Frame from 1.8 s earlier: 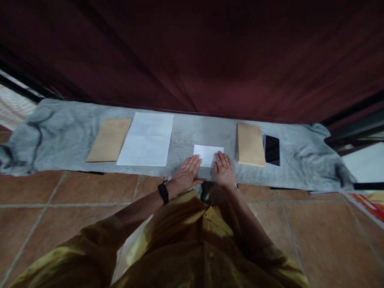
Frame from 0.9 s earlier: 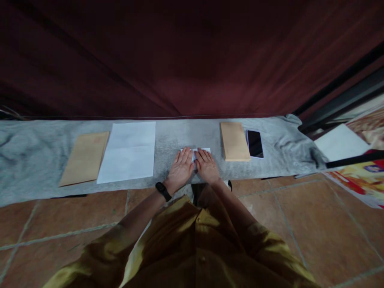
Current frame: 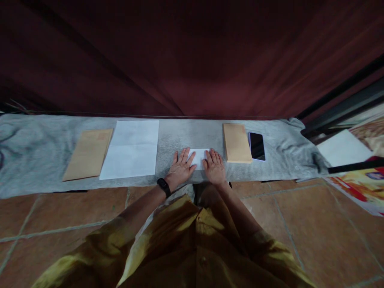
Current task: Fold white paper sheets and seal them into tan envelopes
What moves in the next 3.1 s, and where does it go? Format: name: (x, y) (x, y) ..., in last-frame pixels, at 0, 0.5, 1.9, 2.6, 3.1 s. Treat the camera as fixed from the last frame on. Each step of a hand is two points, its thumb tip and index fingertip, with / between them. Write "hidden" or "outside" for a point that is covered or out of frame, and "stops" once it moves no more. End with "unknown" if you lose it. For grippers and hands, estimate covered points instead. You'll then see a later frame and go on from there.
left hand: (195, 166)/(195, 154) (195, 166)/(195, 154) (195, 177)/(196, 163) (191, 183)/(191, 167) (187, 184)/(187, 168)
right hand: (204, 161)/(207, 152) (199, 163)/(199, 154) (202, 163)/(205, 153) (202, 164)/(205, 153) (205, 164)/(208, 154)

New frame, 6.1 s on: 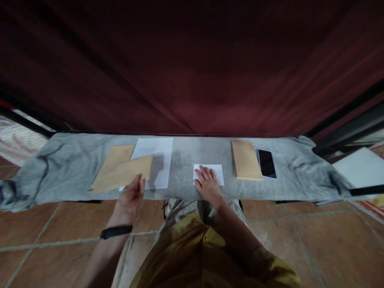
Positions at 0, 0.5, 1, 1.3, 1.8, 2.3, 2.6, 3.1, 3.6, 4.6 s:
tan envelope: (123, 174) (160, 167) (160, 173) (163, 173) stops
left hand: (145, 180)/(142, 177) (174, 178)/(168, 181) (176, 182)/(171, 184) (178, 187)/(175, 186) (188, 185)/(183, 167) (185, 187)/(185, 165) (199, 192)/(203, 178) (202, 196)/(202, 181) (203, 198)/(205, 182) (211, 199)/(209, 184)
right hand: (196, 181)/(196, 171) (196, 181)/(196, 171) (196, 181)/(196, 171) (195, 181)/(196, 171) (196, 181)/(196, 171) (195, 181)/(196, 171) (201, 180)/(198, 170) (204, 179)/(201, 170) (214, 177)/(215, 168) (215, 178)/(215, 168)

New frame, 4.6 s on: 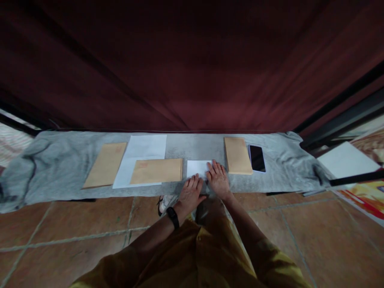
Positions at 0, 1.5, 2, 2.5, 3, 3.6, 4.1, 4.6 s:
left hand: (204, 194)/(202, 180) (196, 175)/(196, 164) (199, 176)/(195, 164) (202, 176)/(196, 164) (204, 188)/(200, 174) (200, 193)/(197, 179) (190, 190)/(193, 178) (193, 194)/(193, 176)
right hand: (208, 173)/(208, 164) (202, 175)/(200, 167) (205, 174)/(206, 165) (206, 174)/(207, 165) (206, 175)/(207, 165) (194, 177)/(193, 168) stops

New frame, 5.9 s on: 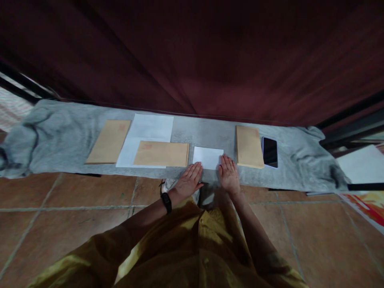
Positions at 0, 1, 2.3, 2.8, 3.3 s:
left hand: (202, 184)/(203, 168) (207, 163)/(205, 151) (176, 169)/(176, 144) stops
right hand: (220, 168)/(221, 157) (210, 164)/(211, 154) unknown

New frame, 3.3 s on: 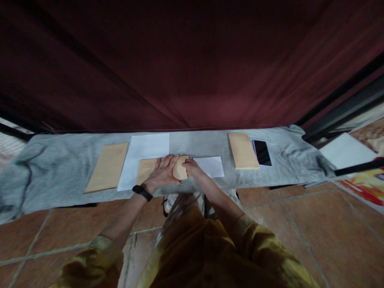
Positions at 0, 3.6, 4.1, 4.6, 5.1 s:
tan envelope: (163, 169) (175, 177) (169, 170) stops
left hand: (179, 183)/(177, 157) (177, 188)/(182, 165) (169, 181)/(176, 159) (175, 183)/(181, 159) (175, 180)/(180, 158)

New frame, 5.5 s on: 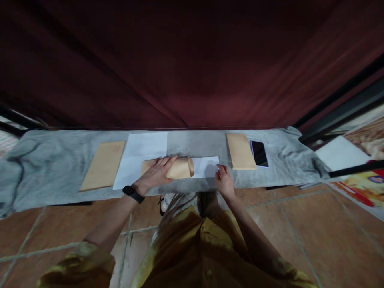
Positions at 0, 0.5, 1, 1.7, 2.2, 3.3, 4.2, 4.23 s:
folded white paper: (205, 167) (204, 167) (206, 169) (210, 170) (208, 171) (197, 172) (197, 166) (197, 166)
right hand: (217, 173)/(215, 165) (216, 167)/(218, 164) (216, 168)/(218, 167) (223, 170)/(219, 167) (219, 173)/(215, 169) (204, 171)/(201, 170) (197, 171)/(196, 168) (197, 171)/(197, 167)

